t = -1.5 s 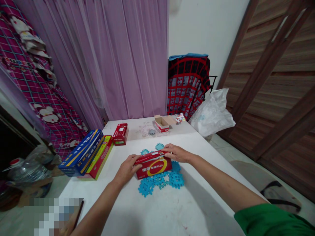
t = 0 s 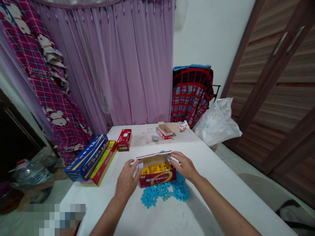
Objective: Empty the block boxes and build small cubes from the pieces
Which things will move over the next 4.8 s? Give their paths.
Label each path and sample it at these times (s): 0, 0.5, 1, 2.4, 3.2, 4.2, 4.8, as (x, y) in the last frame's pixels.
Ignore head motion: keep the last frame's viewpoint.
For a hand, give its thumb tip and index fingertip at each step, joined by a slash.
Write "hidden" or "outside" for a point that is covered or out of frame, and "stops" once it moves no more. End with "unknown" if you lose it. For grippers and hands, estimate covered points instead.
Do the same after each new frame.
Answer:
red cardboard box with yellow swirl: (157, 170) (157, 171) (157, 171) (157, 173) (155, 156) (157, 160) (153, 151)
bunch of yellow block pieces: (157, 168) (158, 169) (156, 167) (156, 170) (155, 158) (157, 177) (157, 177)
left hand: (139, 169)/(139, 161) (143, 172)/(139, 160) (139, 165)/(140, 164) (138, 166)/(140, 164) (138, 158)/(140, 158) (141, 166)/(142, 163) (136, 156)/(137, 154)
right hand: (173, 161)/(168, 156) (167, 164)/(167, 155) (171, 161)/(169, 162) (175, 163)/(170, 162) (171, 150)/(167, 150) (174, 165)/(169, 161) (169, 160)/(167, 150)

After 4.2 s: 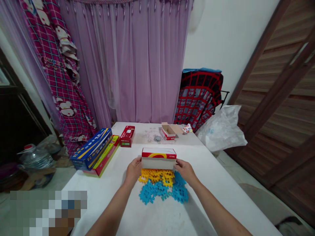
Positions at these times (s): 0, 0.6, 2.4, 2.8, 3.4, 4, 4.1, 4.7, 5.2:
red cardboard box with yellow swirl: (158, 159) (155, 150) hidden (169, 128) stops
red cardboard box with white label: (127, 136) (127, 136) (127, 136) (127, 136) (127, 136) (129, 143) (129, 150) (128, 161) (130, 167)
left hand: (142, 163)/(143, 160) (138, 153)/(139, 151) unknown
right hand: (174, 166)/(170, 161) (170, 160)/(169, 150) unknown

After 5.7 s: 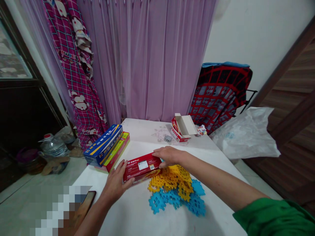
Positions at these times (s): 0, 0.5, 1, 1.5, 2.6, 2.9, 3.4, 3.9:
left hand: (132, 177)/(127, 162) (131, 176)/(127, 161) (131, 173)/(129, 161) (130, 170)/(130, 161) (128, 170)/(126, 163) (129, 175)/(126, 163) (128, 175)/(125, 161) (123, 173)/(124, 168)
right hand: (161, 168)/(153, 159) (160, 166)/(153, 159) (160, 166)/(150, 158) (159, 165)/(149, 158) (158, 161)/(155, 161) (157, 162)/(154, 161) (159, 159)/(157, 158) (163, 157)/(160, 156)

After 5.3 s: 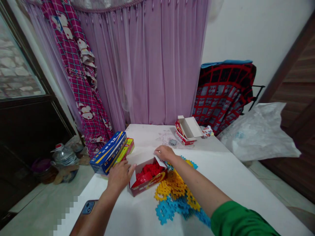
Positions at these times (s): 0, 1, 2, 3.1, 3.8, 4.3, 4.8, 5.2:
red cardboard box with white label: (147, 176) (147, 174) (157, 157) (175, 150) (189, 146) (225, 148) (208, 138) (208, 138)
bunch of red block pieces: (148, 174) (147, 173) (157, 161) (179, 170) stops
left hand: (133, 165)/(131, 168) (121, 177)/(130, 167) (137, 159)/(139, 153) (160, 154)/(157, 149) (172, 145)/(170, 145) (148, 162)/(145, 157) unknown
right hand: (155, 152)/(155, 153) (163, 158)/(156, 153) (175, 151)/(170, 149) (195, 156)/(193, 150) (210, 151)/(207, 147) (245, 153)/(244, 155) (213, 143)/(214, 144) (207, 150)/(205, 149)

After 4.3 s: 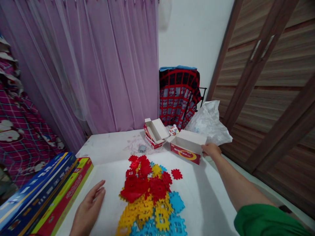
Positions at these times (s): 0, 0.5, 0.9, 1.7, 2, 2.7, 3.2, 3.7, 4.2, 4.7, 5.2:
red cardboard box with white label: (188, 146) (174, 139) stops
long blue cardboard box: (34, 195) (34, 195) (33, 192) (82, 184) (119, 196) (101, 192) (108, 191) (108, 192) (107, 191) (109, 188) (108, 193)
right hand: (202, 147)/(201, 150) (178, 144)/(179, 144) (173, 152)/(172, 152) (147, 180)/(145, 178) (143, 175)/(140, 168) (123, 184)/(120, 178) (121, 178)/(117, 171) (124, 178)/(119, 165) (126, 173)/(123, 162) (127, 175)/(121, 165) (127, 176)/(121, 166)

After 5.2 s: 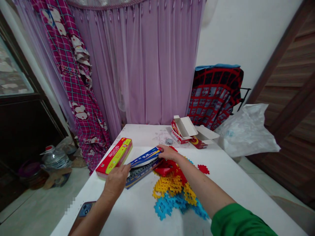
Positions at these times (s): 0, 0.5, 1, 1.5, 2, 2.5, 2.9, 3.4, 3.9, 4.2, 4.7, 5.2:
long blue cardboard box: (143, 167) (143, 169) (144, 170) (144, 170) (143, 170) (143, 169) (144, 169) (142, 169) (143, 169) (150, 153) (170, 146) (170, 141)
bunch of gray block pieces: (139, 170) (141, 169) (143, 170) (145, 172) (145, 171) (144, 172) (145, 171) (144, 172) (143, 170) (152, 155) (170, 159) (170, 163)
left hand: (128, 170)/(130, 168) (126, 166)/(128, 164) (128, 175)/(130, 168) (123, 166)/(121, 160) (130, 177)/(123, 165) (118, 174)/(118, 165) (118, 179)/(120, 174) (120, 178)/(123, 169) (120, 175)/(123, 166) (130, 160)/(131, 156) (150, 152)/(151, 150) (150, 148)/(150, 147)
right hand: (160, 157)/(154, 149) (157, 155)/(155, 155) (159, 154)/(157, 156) (157, 147)/(157, 147) (158, 159)/(163, 154) (168, 155)/(165, 150) (166, 156)/(164, 157) (163, 157)/(157, 153) (162, 154)/(156, 154) (170, 144)/(165, 141) (193, 150)/(191, 148) (192, 145)/(190, 142)

